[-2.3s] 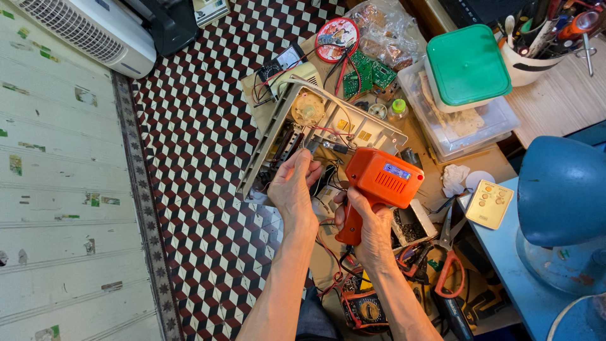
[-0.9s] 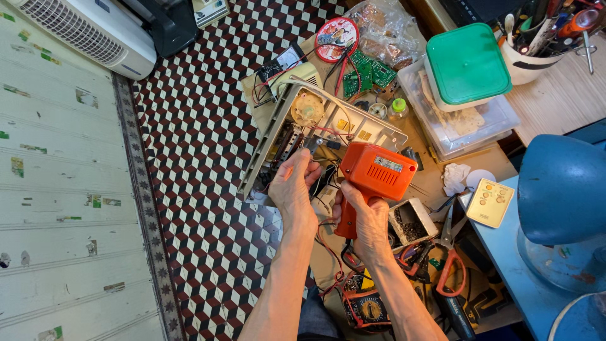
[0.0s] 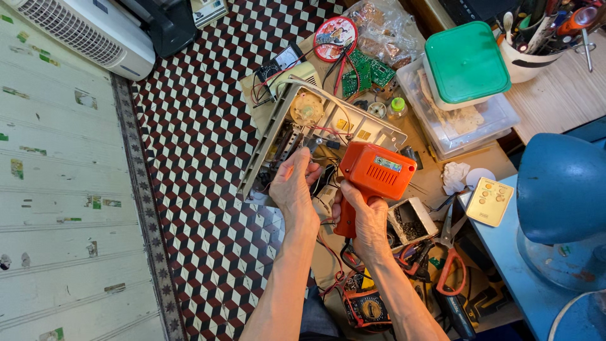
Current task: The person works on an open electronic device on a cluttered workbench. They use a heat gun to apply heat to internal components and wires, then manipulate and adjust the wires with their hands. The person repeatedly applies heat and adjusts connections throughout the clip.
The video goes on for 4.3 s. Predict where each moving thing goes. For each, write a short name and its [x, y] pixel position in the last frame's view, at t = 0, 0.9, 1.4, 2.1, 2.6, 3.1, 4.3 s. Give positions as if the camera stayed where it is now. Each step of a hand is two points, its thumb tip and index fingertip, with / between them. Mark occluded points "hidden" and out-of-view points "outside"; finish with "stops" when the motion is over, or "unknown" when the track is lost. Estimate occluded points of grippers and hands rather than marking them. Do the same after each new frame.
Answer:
orange soldering gun: [374, 174] [375, 174] [374, 175] [375, 174] [376, 175] [386, 179] [460, 256]
right hand: [346, 186]/[343, 184] [345, 186]/[342, 184] [346, 187]/[343, 185] [346, 185]/[342, 188] [347, 185]/[345, 186] [358, 189]/[357, 180] [427, 261]/[419, 249]

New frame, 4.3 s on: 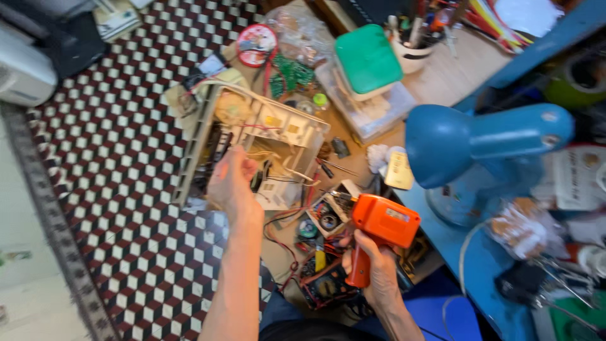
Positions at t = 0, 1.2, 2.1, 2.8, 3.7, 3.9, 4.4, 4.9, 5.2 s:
orange soldering gun: [383, 223] [491, 261] [491, 270] stops
blue desk lamp: [464, 142] [464, 142] [475, 139] [448, 143] [418, 156] [419, 162] stops
small flat metal tin: [399, 170] [399, 170] [399, 170] [399, 170] [399, 170] [399, 170] [383, 175] [352, 256] [250, 293]
left hand: [239, 149]/[238, 149] [239, 145]/[237, 151] [246, 145]/[248, 149] [234, 149]/[235, 152] [235, 149]/[236, 152] [233, 148]/[234, 151] [244, 162]/[243, 163] [238, 181]/[238, 170] [271, 287]/[281, 269]
right hand: [359, 234]/[353, 226] [457, 275]/[471, 316] [530, 104]/[545, 102] [529, 102]/[541, 98] [540, 137]/[567, 111] [480, 216]/[463, 207] [376, 185]/[392, 153] [337, 276]/[359, 221] [263, 312]/[252, 257]

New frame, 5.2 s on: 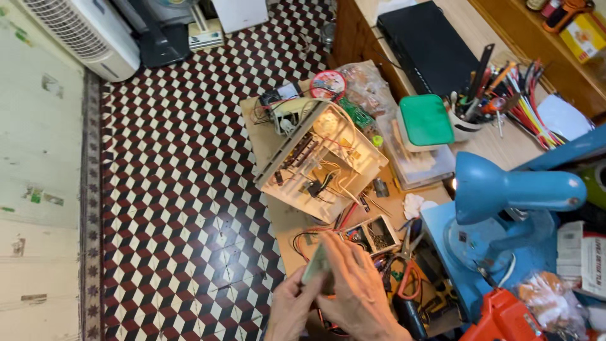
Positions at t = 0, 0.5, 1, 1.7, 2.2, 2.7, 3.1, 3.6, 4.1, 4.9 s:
small flat metal tin: [316, 264] [223, 139] [272, 157] [252, 131] stops
bunch of thin cream and black wires: [327, 179] [327, 179] [327, 179] [327, 179] [327, 179] [320, 171] [321, 173] [318, 166] [318, 170] [318, 172]
left hand: [318, 272]/[324, 261] [223, 143]/[226, 144] [272, 165]/[271, 163] [213, 183]/[217, 182] [302, 200]/[306, 199] [303, 166]/[301, 159] [304, 163]/[305, 163] [303, 161]/[304, 161] [304, 159]/[305, 160] [307, 172]/[304, 164]
right hand: [317, 287]/[328, 232] [243, 277]/[238, 265] [257, 273]/[268, 251] [276, 293]/[286, 266] [318, 316]/[319, 293] [334, 230]/[331, 223] [341, 180]/[338, 177] [333, 161]/[328, 159] [333, 169]/[326, 163] [331, 164]/[328, 170]

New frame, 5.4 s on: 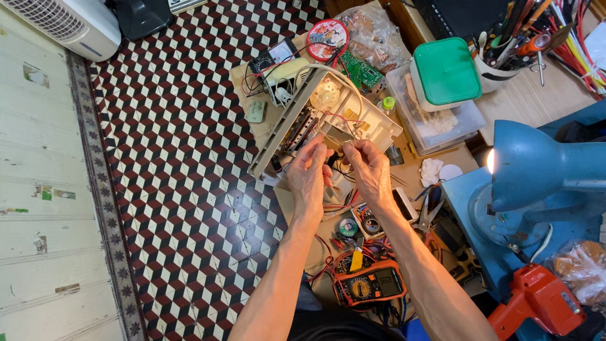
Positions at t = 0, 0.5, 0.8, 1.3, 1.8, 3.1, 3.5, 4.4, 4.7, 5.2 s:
bunch of thin cream and black wires: [335, 152] [336, 147] [342, 152] [338, 157] [344, 157] [349, 157] [334, 163] stops
left hand: [322, 146]/[322, 136] [328, 147]/[331, 145] [333, 146]/[333, 143] [331, 172]/[332, 164] [342, 158]/[338, 155] [346, 158]/[347, 148] [316, 166]/[318, 161] [308, 169]/[310, 165] [305, 171]/[306, 169] [301, 172]/[302, 170]
right hand: [349, 146]/[346, 151] [342, 146]/[340, 144] [353, 142]/[348, 145] [363, 144]/[359, 146] [366, 142]/[359, 144] [369, 155]/[358, 154] [374, 166]/[363, 165] [369, 181]/[363, 170] [371, 181]/[364, 168] [378, 178]/[368, 166]

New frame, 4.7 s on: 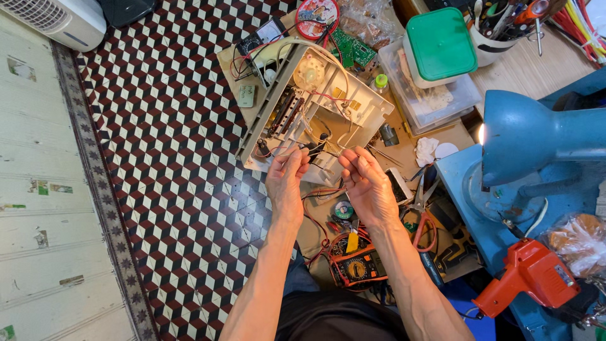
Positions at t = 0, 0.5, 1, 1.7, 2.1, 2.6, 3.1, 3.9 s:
left hand: [297, 153]/[298, 152] [292, 154]/[294, 153] [302, 152]/[303, 150] [296, 156]/[298, 154] [291, 160]/[293, 158] [308, 137]/[312, 132] [298, 142]/[305, 141] [296, 153]/[303, 149]
right hand: [365, 160]/[358, 148] [372, 157]/[363, 146] [374, 156]/[366, 147] [371, 160]/[362, 151] [361, 163]/[351, 154] [368, 121]/[359, 111] [323, 131]/[327, 119] [323, 108]/[329, 106]

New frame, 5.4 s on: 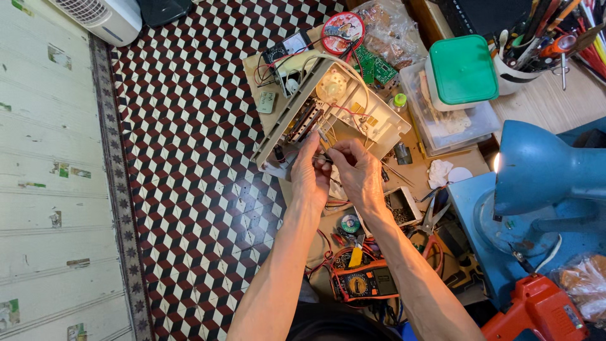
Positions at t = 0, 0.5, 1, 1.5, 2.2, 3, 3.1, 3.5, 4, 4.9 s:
bunch of thin cream and black wires: [328, 154] [325, 154] [323, 153] [324, 156] [326, 151] [324, 154] [323, 154] [327, 153] [343, 152] [341, 157]
left hand: [313, 136]/[313, 138] [310, 137]/[312, 140] [310, 136]/[310, 142] [313, 140]/[314, 142] [319, 137]/[306, 141] [313, 138]/[304, 143] [312, 139]/[304, 143] [315, 152]/[312, 141] [327, 145]/[331, 144] [333, 172]/[332, 164]
right hand: [332, 152]/[335, 150] [329, 152]/[330, 151] [327, 152]/[328, 151] [327, 155]/[329, 155] [331, 154]/[332, 156] [328, 156]/[328, 156] [329, 156]/[329, 156] [336, 151]/[336, 151] [358, 185]/[363, 167] [434, 319]/[441, 311]

